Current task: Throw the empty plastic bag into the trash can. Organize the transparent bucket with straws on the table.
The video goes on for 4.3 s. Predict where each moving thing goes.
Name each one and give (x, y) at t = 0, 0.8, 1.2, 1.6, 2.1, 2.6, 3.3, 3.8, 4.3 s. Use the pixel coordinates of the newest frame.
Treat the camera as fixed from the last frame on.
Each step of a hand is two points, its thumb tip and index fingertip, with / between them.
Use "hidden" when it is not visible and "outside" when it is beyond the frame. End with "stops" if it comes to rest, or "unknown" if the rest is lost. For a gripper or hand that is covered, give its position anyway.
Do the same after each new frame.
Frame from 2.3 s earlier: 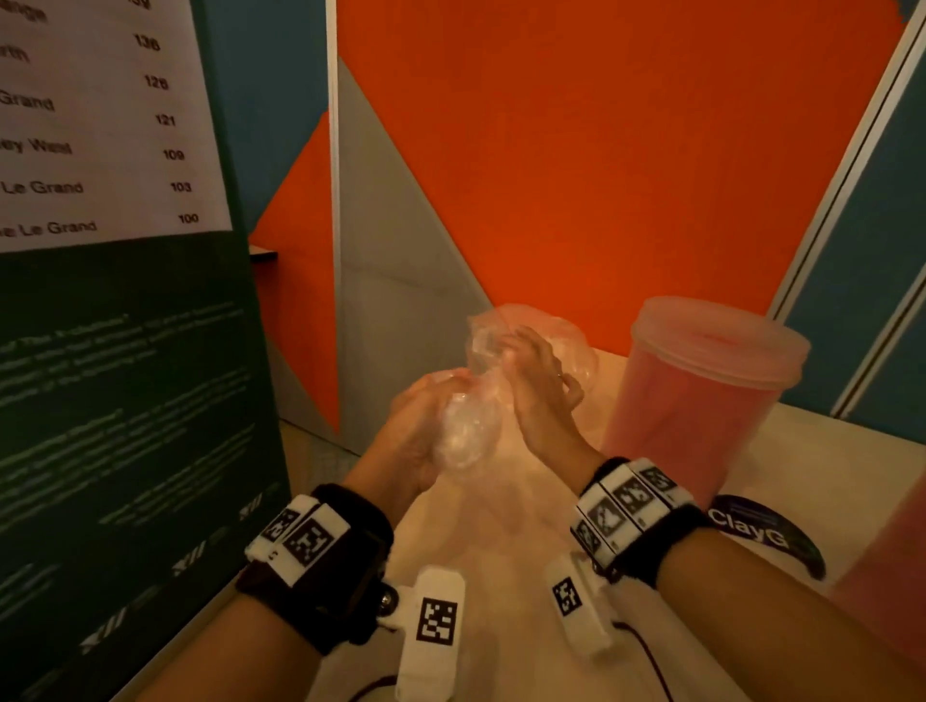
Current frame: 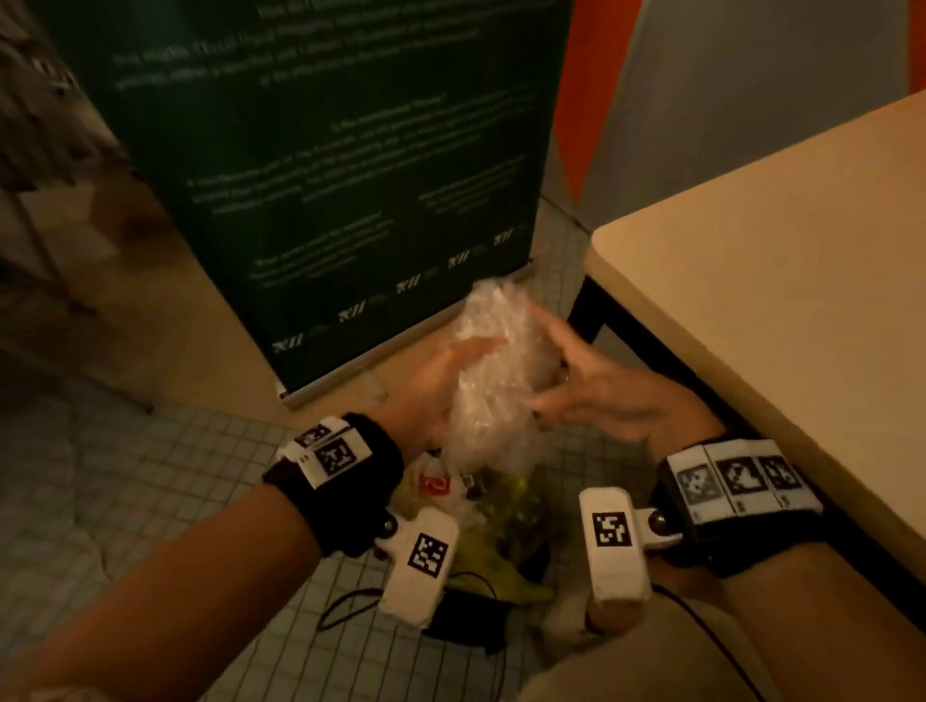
crumpled clear plastic bag: (495, 376) (467, 448) (453, 464) (462, 483) (462, 483) hidden hidden hidden hidden
left hand: (493, 342)/(502, 344) (476, 464)/(447, 435) (458, 501)/(421, 475) (468, 542)/(461, 515) (488, 382)/(492, 383) (724, 232)/(800, 196) unknown
right hand: (521, 402)/(519, 306) (510, 478)/(514, 462) (496, 479)/(488, 475) (507, 476)/(501, 471) (525, 398)/(513, 394) (810, 306)/(776, 266) unknown

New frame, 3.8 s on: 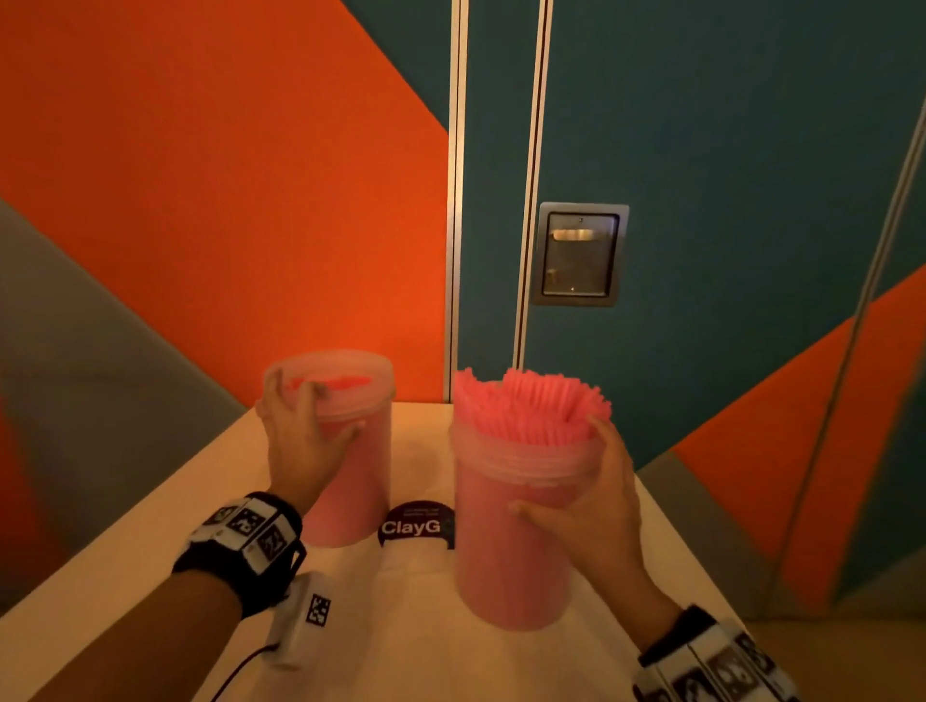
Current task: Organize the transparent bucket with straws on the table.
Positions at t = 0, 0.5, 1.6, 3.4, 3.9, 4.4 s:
transparent bucket with short pink straws: (339, 450) (340, 453) (343, 453) (340, 423) (361, 444) (358, 442)
transparent bucket with tall pink straws: (521, 504) (519, 452) (523, 457) (502, 421) (493, 433) (489, 428)
left hand: (362, 437)/(325, 402) (347, 436)/(313, 387) (339, 340)/(334, 342) (276, 359)/(291, 372) (303, 355)/(303, 376) (371, 358)/(370, 349)
right hand: (511, 509)/(586, 410) (509, 428)/(603, 361) (547, 341)/(566, 351) (544, 340)/(538, 360) (536, 346)/(525, 383) (471, 376)/(486, 339)

